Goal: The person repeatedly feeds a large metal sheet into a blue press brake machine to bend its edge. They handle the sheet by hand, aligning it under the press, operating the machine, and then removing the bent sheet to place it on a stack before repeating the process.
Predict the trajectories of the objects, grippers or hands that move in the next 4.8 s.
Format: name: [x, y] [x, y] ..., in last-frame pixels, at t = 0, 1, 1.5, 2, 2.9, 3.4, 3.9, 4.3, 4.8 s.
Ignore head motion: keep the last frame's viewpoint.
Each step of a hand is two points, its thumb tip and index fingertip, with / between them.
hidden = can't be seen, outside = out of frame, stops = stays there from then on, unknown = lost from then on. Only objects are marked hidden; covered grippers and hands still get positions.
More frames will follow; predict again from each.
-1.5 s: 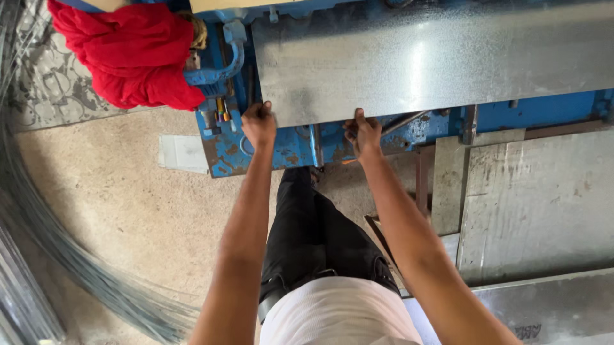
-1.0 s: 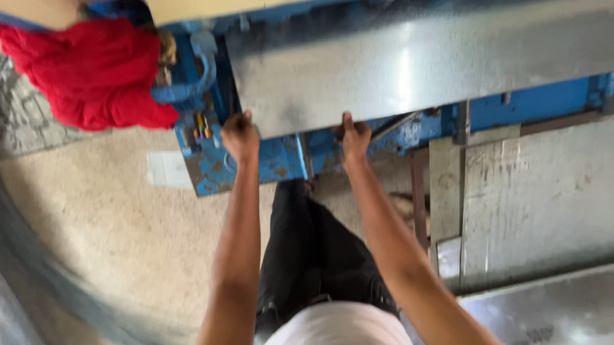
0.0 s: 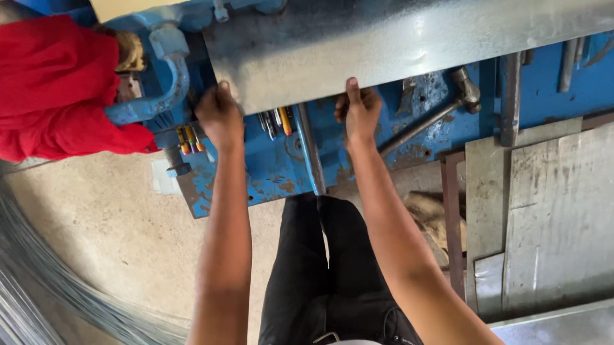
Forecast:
long galvanized metal sheet: [403, 43] [406, 37] [398, 47] [402, 47] [418, 13] [439, 14] [444, 16] [453, 8] [472, 4]
left hand: [223, 78]/[227, 87] [244, 83]/[244, 94] [239, 86]/[239, 104] [239, 87]/[239, 101] [232, 94]/[237, 111] [240, 97]/[241, 117] [240, 97]/[243, 112] [241, 94]/[243, 110] [236, 100]/[237, 111]
right hand: [353, 72]/[347, 90] [338, 83]/[337, 86] [319, 90]/[316, 95] [318, 93]/[314, 102] [308, 93]/[309, 101] [311, 94]/[311, 97] stops

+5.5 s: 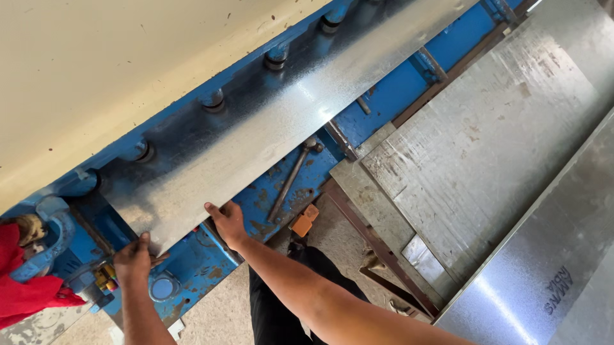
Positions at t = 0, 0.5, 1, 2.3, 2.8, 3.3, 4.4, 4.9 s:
long galvanized metal sheet: [302, 101] [319, 105] [305, 106] [292, 106] [293, 109] [292, 109] [287, 111] [297, 98]
left hand: [147, 234]/[150, 240] [171, 218]/[176, 227] [166, 213]/[173, 221] [158, 212]/[162, 223] [157, 211]/[161, 224] [158, 210]/[162, 223] stops
right hand: [206, 203]/[211, 212] [230, 199]/[230, 199] [228, 196]/[233, 204] [212, 192]/[222, 203] [211, 193]/[222, 205] [211, 192]/[224, 204] [211, 189]/[224, 201] [210, 187]/[222, 197]

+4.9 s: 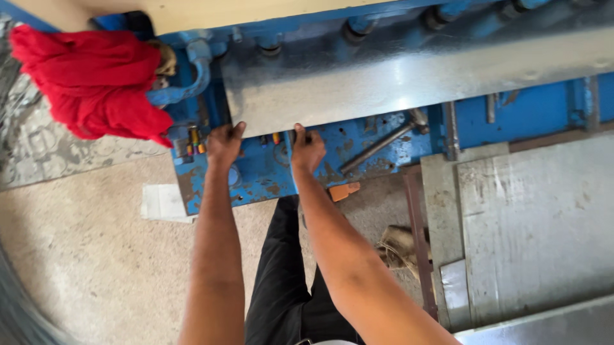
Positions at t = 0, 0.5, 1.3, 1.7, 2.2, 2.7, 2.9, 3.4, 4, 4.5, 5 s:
long galvanized metal sheet: [422, 67] [428, 69] [428, 59] [456, 56] [499, 116] [514, 169] [519, 177] [564, 192] [564, 192] hidden hidden
galvanized metal sheet stamped AM/NS India: [556, 325] [556, 325] [556, 325] [556, 325] [556, 325] [556, 325] outside [480, 326] [462, 317] [460, 313] [430, 319]
left hand: [243, 124]/[239, 139] [243, 124]/[239, 139] [243, 115]/[239, 133] [246, 127]/[241, 142] [278, 170]/[261, 180] [332, 238]/[314, 228] [342, 264]/[331, 246] [361, 344]/[358, 333] outside/[356, 330] outside/[360, 329] outside/[363, 336]
right hand: [297, 125]/[302, 140] [296, 124]/[299, 141] [296, 116]/[300, 133] [307, 145]/[313, 154] [475, 238]/[456, 237] outside outside outside outside outside outside

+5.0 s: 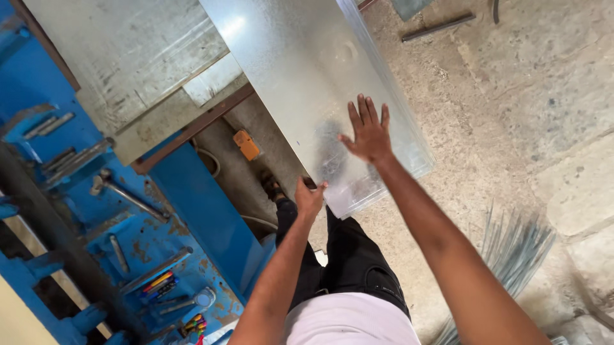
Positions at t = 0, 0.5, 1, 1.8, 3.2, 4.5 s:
galvanized metal sheet stamped AM/NS India: [307, 86] [316, 93] [280, 63] [252, 91] [153, 92] [144, 172]
left hand: [328, 185]/[313, 183] [319, 182]/[311, 181] [301, 177]/[307, 179] [269, 201]/[265, 205] [219, 255]/[214, 272] [182, 319]/[191, 314]
right hand: [343, 134]/[355, 101] [334, 143]/[356, 113] [341, 126]/[349, 99] [317, 147]/[333, 130] [244, 168]/[250, 160] [197, 183]/[209, 185]

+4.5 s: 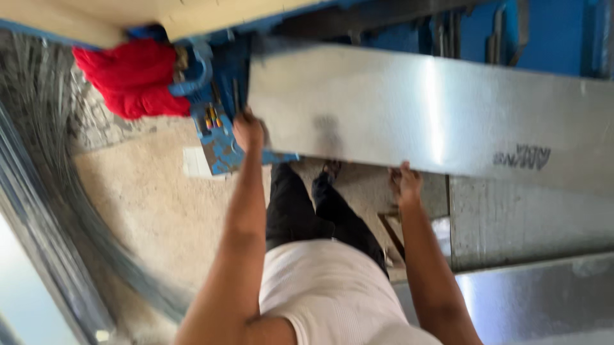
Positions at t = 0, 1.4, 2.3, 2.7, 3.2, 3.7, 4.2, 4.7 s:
galvanized metal sheet stamped AM/NS India: [436, 115] [410, 74] [391, 52] [366, 47] [344, 45] [322, 59] [283, 58] [357, 83]
left hand: [248, 107]/[248, 113] [229, 102]/[223, 102] [241, 100]/[236, 104] [250, 96]/[246, 100] [225, 65]/[223, 72] [232, 67]/[226, 72] [222, 64]/[221, 74] [266, 100]/[252, 100]
right hand: [404, 155]/[399, 166] [394, 124]/[388, 128] [332, 108]/[326, 113] [296, 95]/[300, 103] [282, 72]/[283, 83] [275, 69]/[278, 75] [269, 65]/[273, 64] [307, 112]/[314, 109]

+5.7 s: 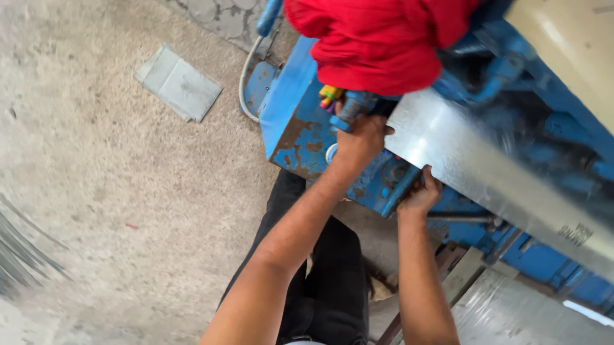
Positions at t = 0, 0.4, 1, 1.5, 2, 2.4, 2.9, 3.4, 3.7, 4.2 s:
galvanized metal sheet stamped AM/NS India: [504, 177] [552, 81] outside outside outside [593, 2] [553, 12] [561, 6] [562, 3] [605, 22]
left hand: [392, 127]/[382, 128] [386, 76]/[372, 76] [390, 60]/[370, 67] [384, 49]/[364, 48] [383, 39]/[365, 42] [384, 39]/[364, 38] [372, 55]/[350, 52] [358, 56]/[336, 80] [357, 56]/[336, 69] [409, 49]/[394, 63]
right hand: [430, 167]/[429, 161] [446, 101]/[443, 97] [451, 70]/[441, 83] [456, 49]/[449, 56] [450, 45]/[444, 49] [454, 45]/[446, 43] [451, 55]/[444, 49] [471, 56]/[461, 52] [458, 54]/[447, 53] [442, 62]/[435, 77]

